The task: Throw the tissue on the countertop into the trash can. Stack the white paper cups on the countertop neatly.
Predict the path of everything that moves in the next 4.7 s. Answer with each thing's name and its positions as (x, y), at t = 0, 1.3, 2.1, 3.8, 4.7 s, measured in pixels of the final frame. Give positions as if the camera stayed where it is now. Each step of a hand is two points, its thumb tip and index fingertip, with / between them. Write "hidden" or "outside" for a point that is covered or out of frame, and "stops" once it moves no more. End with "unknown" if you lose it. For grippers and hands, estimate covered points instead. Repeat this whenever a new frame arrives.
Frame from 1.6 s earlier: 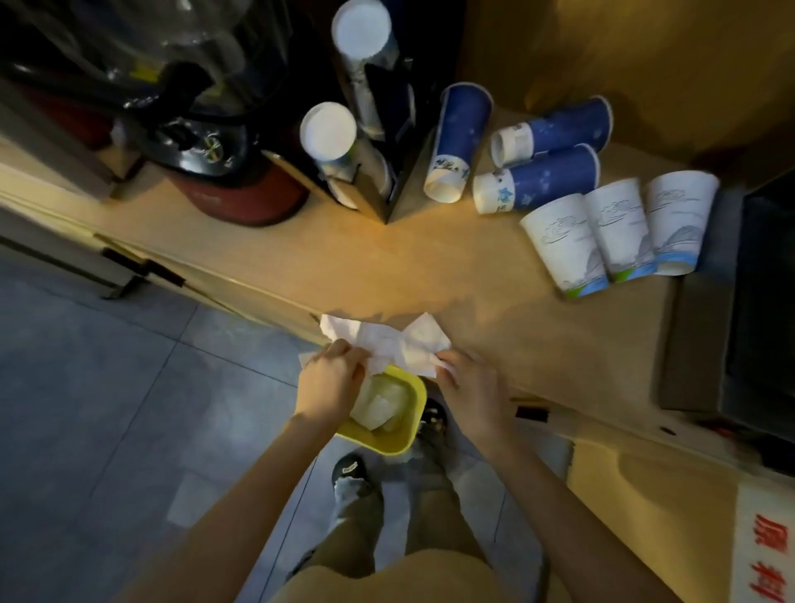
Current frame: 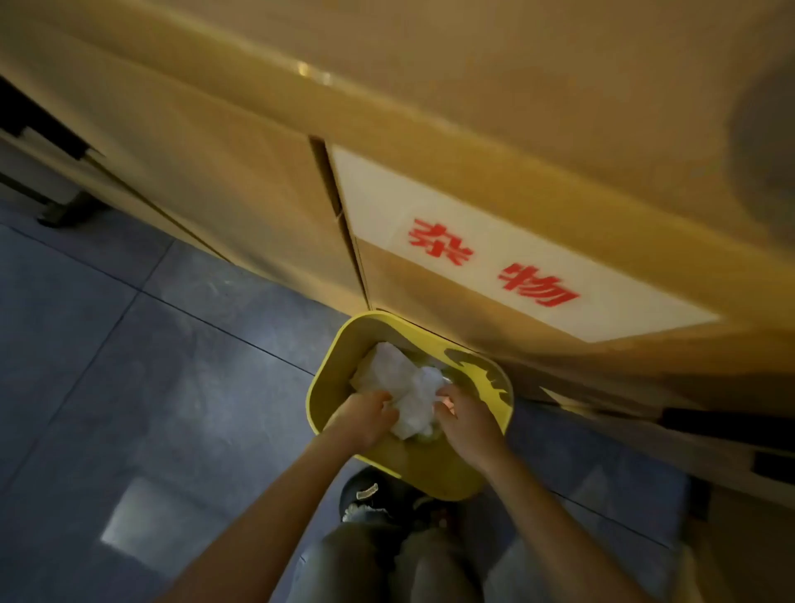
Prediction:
crumpled white tissue: (385, 375) (556, 401) stops

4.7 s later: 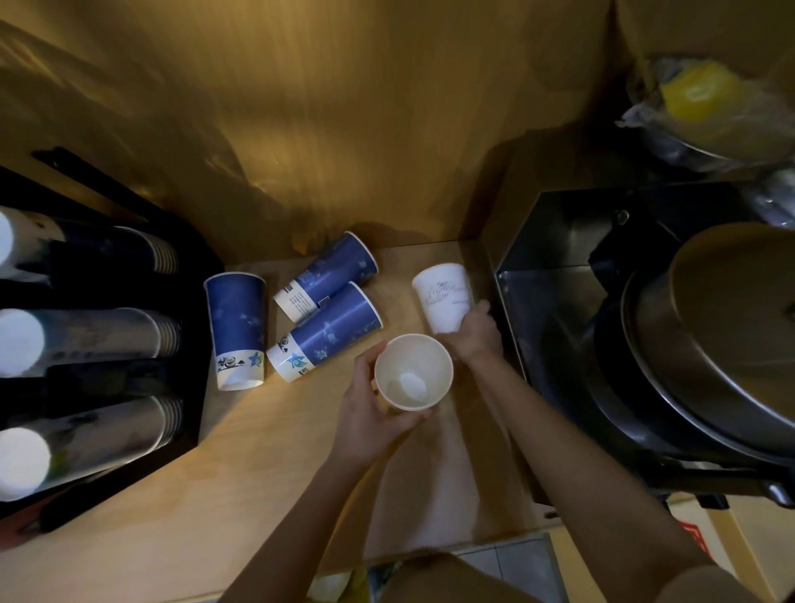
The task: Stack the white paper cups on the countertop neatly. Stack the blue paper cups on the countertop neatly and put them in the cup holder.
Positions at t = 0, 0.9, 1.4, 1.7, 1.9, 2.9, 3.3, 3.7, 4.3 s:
white paper cup: (412, 377) (411, 379) (476, 358) (480, 350) stops
white paper cup: (414, 372) (411, 374) (477, 353) (481, 347) stops
white paper cup: (445, 298) (413, 369) (478, 350) (482, 343) stops
blue paper cup: (237, 329) (237, 329) (237, 329) (237, 329) (237, 329) (227, 299) (242, 319) (248, 315) (283, 395)
blue paper cup: (325, 332) (325, 332) (325, 332) (325, 332) (325, 332) (320, 332) (324, 345) (326, 345) (342, 342)
left hand: (434, 413)/(388, 343) (437, 416)/(393, 350) (487, 394)/(445, 308) (491, 383)/(456, 307) (489, 389)/(459, 308) (272, 311)/(243, 274) (261, 335)/(215, 298) (264, 345)/(201, 300) (309, 423)/(252, 391)
right hand: (433, 336)/(474, 309) (398, 406)/(447, 329) (460, 382)/(509, 319) (466, 372)/(508, 318) (465, 373)/(507, 318) (335, 318)/(328, 257) (350, 356)/(327, 310) (347, 343)/(321, 299) (358, 344)/(334, 301)

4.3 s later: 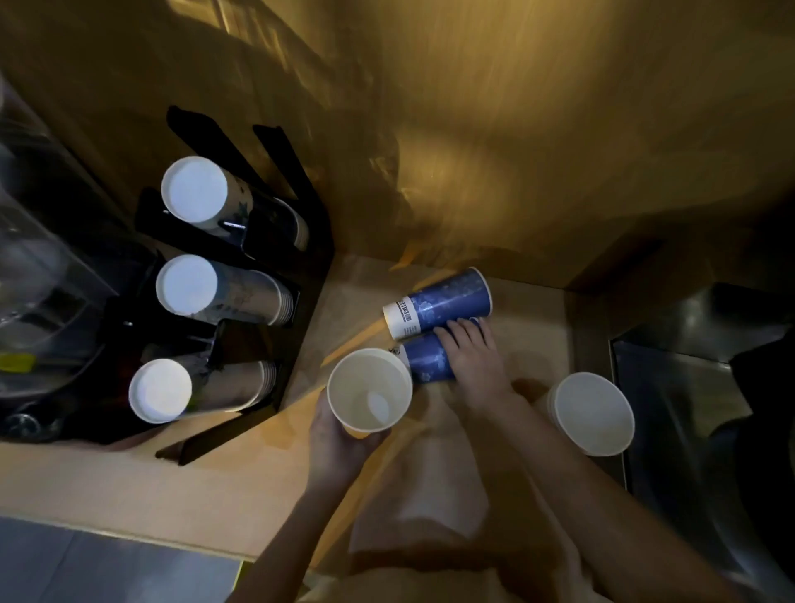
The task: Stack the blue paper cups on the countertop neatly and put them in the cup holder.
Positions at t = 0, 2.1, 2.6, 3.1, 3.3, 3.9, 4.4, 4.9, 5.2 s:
blue paper cup: (369, 392) (369, 385) (372, 381) stops
blue paper cup: (431, 357) (377, 362) (368, 386) (374, 371) (374, 375) (372, 376) (375, 373) stops
blue paper cup: (439, 302) (439, 302) (439, 302) (439, 302) (439, 302) (444, 282) (421, 306) (378, 363) (379, 364)
left hand: (396, 431)/(348, 381) (390, 403)/(359, 367) unknown
right hand: (449, 365)/(438, 316) (402, 381)/(339, 422) (366, 394)/(361, 342) (426, 321)/(423, 317) (456, 303)/(458, 316) (474, 268)/(462, 292) (439, 309)/(483, 242) (372, 410)/(406, 340) (373, 416)/(406, 344)

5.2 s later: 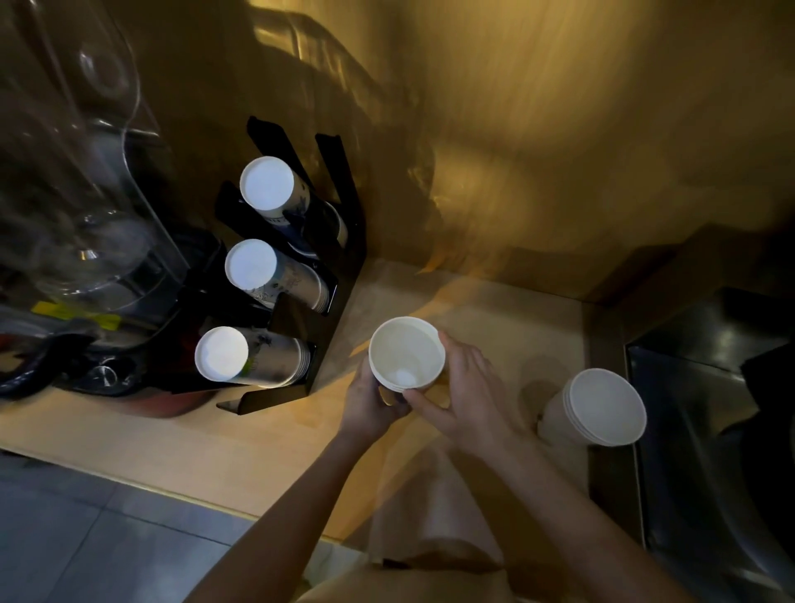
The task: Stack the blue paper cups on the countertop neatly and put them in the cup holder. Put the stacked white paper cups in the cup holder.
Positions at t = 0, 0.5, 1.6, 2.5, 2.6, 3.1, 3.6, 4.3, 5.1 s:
white paper cup: (605, 407) (605, 407) (605, 407) (605, 407) (605, 407) (605, 407) (605, 407) (600, 399) (595, 392)
blue paper cup: (406, 359) (394, 335) (201, 103) (254, 112) (261, 128) (272, 180) (275, 171) (277, 181) (277, 181)
blue paper cup: (406, 356) (407, 357) (183, 125) (244, 133) (252, 146) hidden hidden hidden hidden
blue paper cup: (407, 352) (412, 385) (92, 110) (194, 120) (204, 135) hidden hidden hidden hidden
left hand: (412, 406)/(385, 353) (384, 344)/(391, 284) (166, 85)/outside (232, 94)/outside (242, 113)/(177, 25) (278, 193)/(241, 144) (284, 187)/(234, 134) (551, 330)/(535, 283) (558, 390)/(560, 424)
right hand: (405, 389)/(434, 332) (434, 305)/(405, 365) (214, 206)/(238, 112) (251, 193)/(298, 118) (255, 201)/(303, 130) (283, 198)/(288, 152) (286, 197)/(290, 149) (573, 343)/(605, 292) (617, 424)/(608, 416)

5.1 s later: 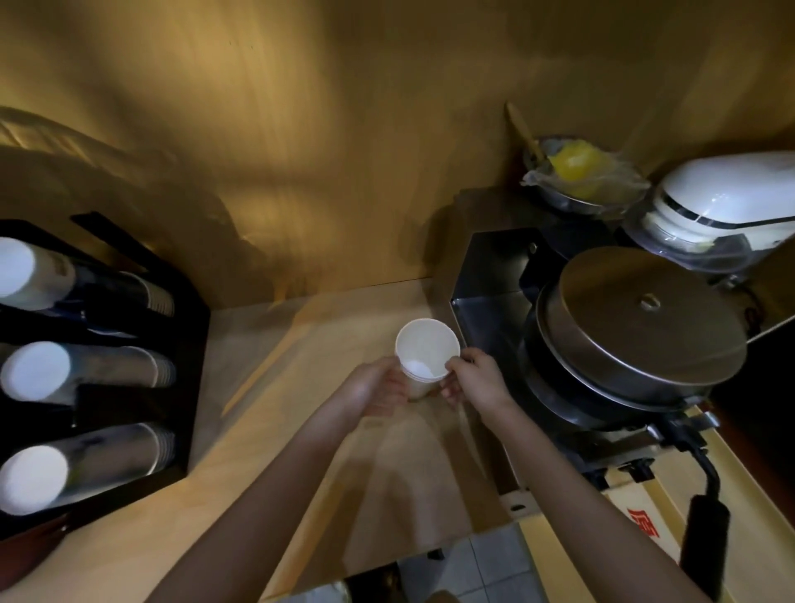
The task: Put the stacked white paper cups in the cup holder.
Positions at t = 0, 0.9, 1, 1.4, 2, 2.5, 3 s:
white paper cup: (424, 363) outside outside outside outside outside outside
white paper cup: (426, 354) (14, 427) outside outside hidden hidden hidden
white paper cup: (427, 348) outside outside outside hidden hidden hidden
left hand: (398, 359)/(410, 386) (36, 499)/(28, 424) outside outside outside (24, 498)/outside (34, 490)/(10, 437)
right hand: (450, 366)/(447, 362) (67, 449)/(100, 398) outside/(27, 418) outside outside/(25, 424) (22, 498)/(35, 441) (31, 483)/(29, 451)

